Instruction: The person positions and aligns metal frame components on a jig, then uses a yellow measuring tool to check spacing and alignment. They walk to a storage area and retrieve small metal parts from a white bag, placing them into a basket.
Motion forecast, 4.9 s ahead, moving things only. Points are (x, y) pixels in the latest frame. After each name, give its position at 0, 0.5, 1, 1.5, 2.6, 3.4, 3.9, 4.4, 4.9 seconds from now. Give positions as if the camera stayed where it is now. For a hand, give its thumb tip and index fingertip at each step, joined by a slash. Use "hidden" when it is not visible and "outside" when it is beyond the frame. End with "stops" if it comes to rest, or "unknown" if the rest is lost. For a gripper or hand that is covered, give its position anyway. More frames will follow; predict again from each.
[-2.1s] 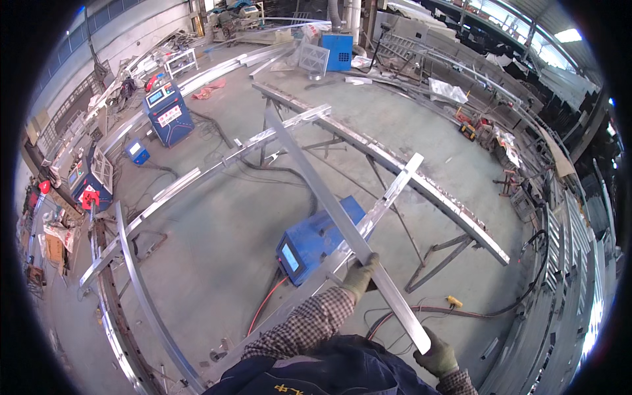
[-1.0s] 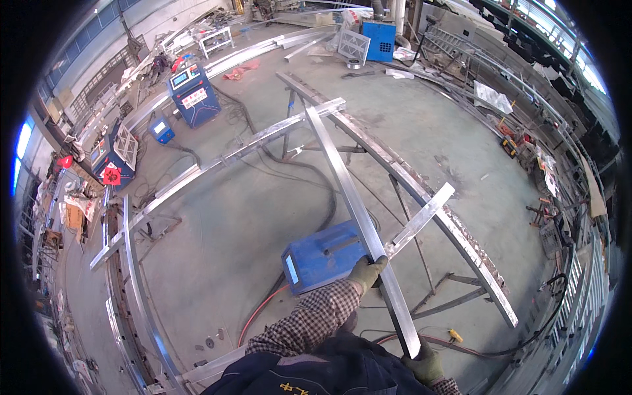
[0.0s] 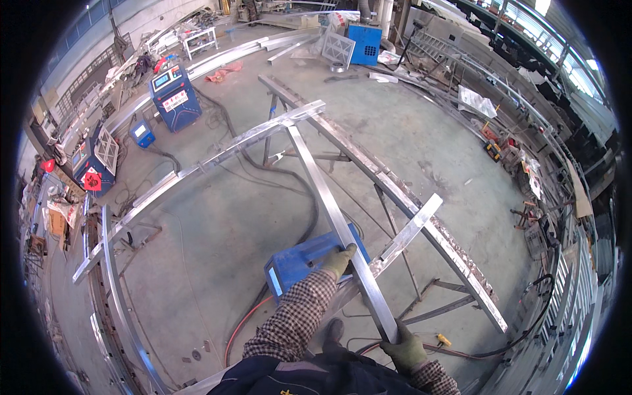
long plain silver metal tube: (334, 212) (325, 197) (320, 209) (238, 221) (281, 206) (278, 202) (311, 167) (294, 164) (289, 143)
long plain silver metal tube: (120, 301) (120, 301) (120, 301) (120, 301) (132, 327) (130, 321) (123, 320) (133, 339) (133, 339)
silver rail with punched holes: hidden hidden (123, 378) (123, 378) (123, 378) (123, 378) (123, 378) (123, 378) outside
left hand: (355, 244)/(351, 251) (340, 216)/(338, 226) (358, 261)/(354, 262) (271, 267)/(271, 262) outside outside outside outside outside
right hand: (381, 344)/(395, 319) (374, 315)/(386, 291) (389, 358)/(400, 333) (325, 327)/(337, 303) (362, 291)/(378, 282) (356, 303)/(373, 301) (395, 260)/(411, 256) (385, 266)/(388, 247) (358, 262)/(368, 244)

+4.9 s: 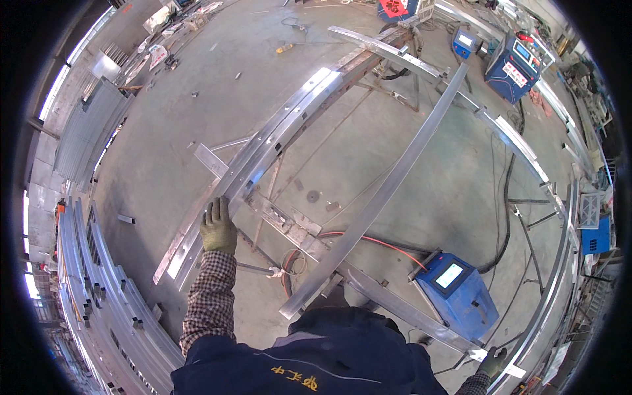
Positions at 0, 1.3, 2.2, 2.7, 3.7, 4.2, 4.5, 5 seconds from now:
long plain silver metal tube: (563, 269) (551, 302) (551, 302) (551, 302) (538, 316) (546, 291) (548, 281) (555, 271)
silver rail with punched holes: (252, 170) (447, 234) (396, 295) (409, 309) (421, 312) (407, 304) (407, 301) (417, 301)
left hand: (228, 221)/(221, 196) (459, 251)/(457, 249) (427, 337)/(422, 335) (420, 335)/(432, 317) (413, 325)/(429, 308) (410, 324)/(426, 304) (412, 325)/(427, 308) (423, 329)/(444, 308)
right hand: (495, 348)/(505, 348) (465, 360)/(480, 336) (471, 364)/(478, 346) (465, 361)/(475, 343) (480, 379)/(484, 381) (507, 356)/(511, 353) (509, 350)/(512, 349) (512, 348)/(516, 348)

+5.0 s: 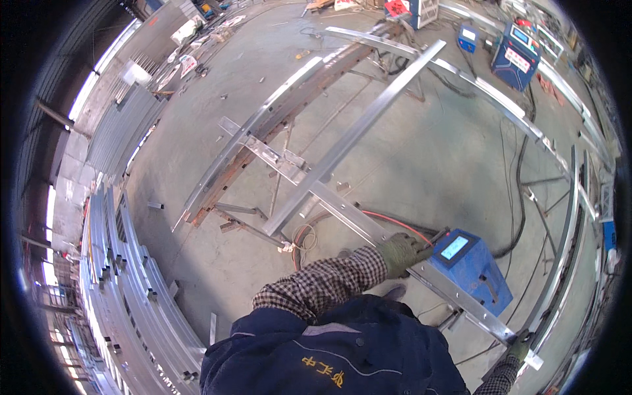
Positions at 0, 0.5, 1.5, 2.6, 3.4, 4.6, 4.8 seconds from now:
long plain silver metal tube: (569, 237) (572, 227) hidden hidden hidden (520, 263) (520, 263)
silver rail with punched holes: (417, 268) (259, 190) stops
silver rail with punched holes: (240, 136) (239, 134) (182, 152) (133, 259) (165, 210) (171, 172) (175, 160)
pair of long yellow bars: hidden hidden (90, 249) (90, 249) (90, 249) (120, 165) (139, 149)
left hand: (408, 274)/(430, 249) (222, 179)/(209, 167) (232, 224)/(226, 209) (154, 258)/(154, 252) (97, 262)/(95, 266) (119, 202)/(119, 203) (135, 188)/(135, 189)
right hand: (527, 330)/(531, 332) (505, 318)/(517, 317) (210, 177)/(220, 159) (157, 246)/(164, 240) (173, 219)/(178, 215) (174, 194)/(185, 192) (177, 184)/(189, 182)

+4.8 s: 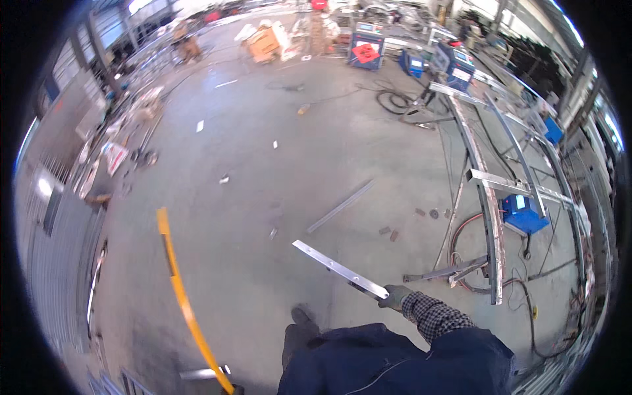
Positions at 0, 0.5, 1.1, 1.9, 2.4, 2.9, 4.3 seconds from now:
silver rail with punched holes: (354, 277) (376, 237) (372, 171) (372, 76) (387, 55) (413, 50) (497, 97)
pair of long yellow bars: (186, 308) (282, 146) (329, 91) (367, 43) (389, 43) (413, 42) (491, 90)
left hand: (240, 386)/(233, 386) (251, 222)/(246, 221) (285, 122)/(279, 122) (334, 57)/(333, 59) (356, 48)/(355, 51) (386, 46)/(384, 47) (470, 80)/(470, 82)
right hand: (380, 306)/(384, 292) (383, 265)/(394, 263) (366, 178)/(375, 190) (368, 75)/(370, 76) (377, 53)/(375, 51) (404, 50)/(411, 48) (496, 94)/(496, 99)

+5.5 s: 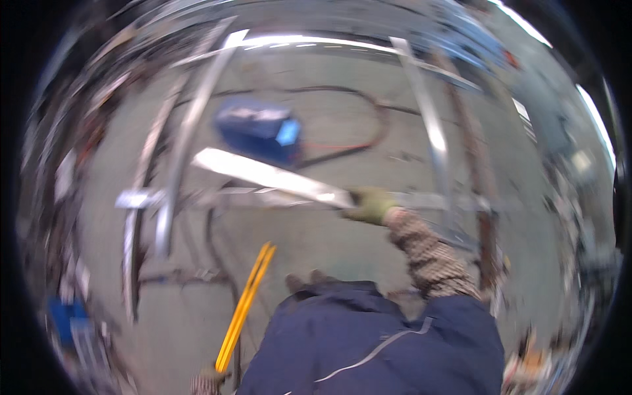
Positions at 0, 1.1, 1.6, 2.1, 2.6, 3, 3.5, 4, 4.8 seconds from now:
long plain silver metal tube: (433, 123) (433, 123) (433, 123) (433, 123) (433, 123) (434, 146) (437, 146) (449, 141) (456, 141)
silver rail with punched holes: (331, 196) (331, 205) (307, 201) (328, 205) (393, 224) (472, 233) (465, 228) (489, 223) (498, 224)
pair of long yellow bars: (243, 306) (243, 284) (256, 302) (247, 283) (255, 254) (325, 253) (334, 256) (346, 239) (359, 233)
left hand: (231, 373)/(221, 365) (218, 339)/(208, 333) (270, 356)/(259, 360) (229, 319)/(220, 317) (221, 284)/(212, 278) (270, 293)/(261, 284) (288, 293)/(281, 285) (317, 252)/(307, 254) (307, 208)/(316, 210)
right hand: (342, 216)/(345, 197) (318, 217)/(315, 200) (328, 212)/(324, 194) (330, 216)/(329, 201) (391, 246)/(398, 236) (449, 254)/(448, 253) (445, 259)/(443, 255) (462, 254)/(461, 248) (477, 249)/(474, 243)

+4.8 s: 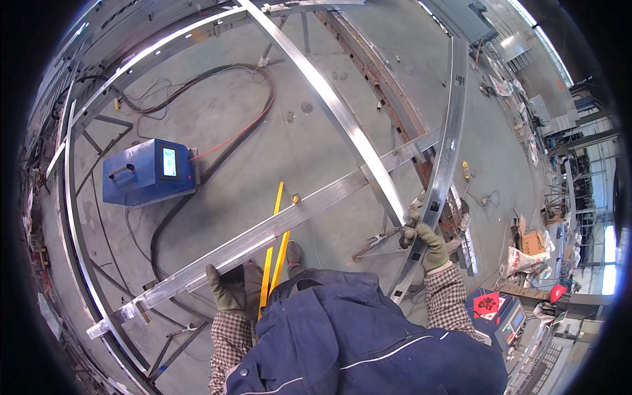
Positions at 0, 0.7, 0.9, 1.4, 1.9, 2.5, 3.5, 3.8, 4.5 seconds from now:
long plain silver metal tube: (76, 237) (76, 237) (76, 237) (76, 237) (76, 237) (76, 237) (76, 237) (76, 237) (90, 248)
long plain silver metal tube: (336, 107) (320, 113) (313, 112) (229, 103) stops
silver rail with punched holes: (441, 183) (432, 181) (431, 181) (418, 180) (271, 193) (204, 249) (185, 267) (168, 283) (148, 290)
pair of long yellow bars: (274, 259) (254, 267) (247, 269) (248, 262) (250, 312) (236, 351) (240, 388) (227, 387) (176, 362)
left hand: (206, 270)/(220, 257) (188, 288)/(196, 273) (224, 278)/(221, 273) (263, 298)/(251, 290) (265, 328)/(253, 321) (273, 374)/(264, 371) (320, 384)/(310, 387) (302, 388)/(291, 392) (226, 394)/(216, 389)
right hand: (421, 226)/(415, 215) (412, 220)/(409, 214) (411, 219)/(409, 214) (408, 225)/(410, 215) (333, 249)/(332, 225) (243, 255)/(232, 233) (222, 268)/(206, 241) (181, 307)/(162, 292) (135, 342)/(131, 343)

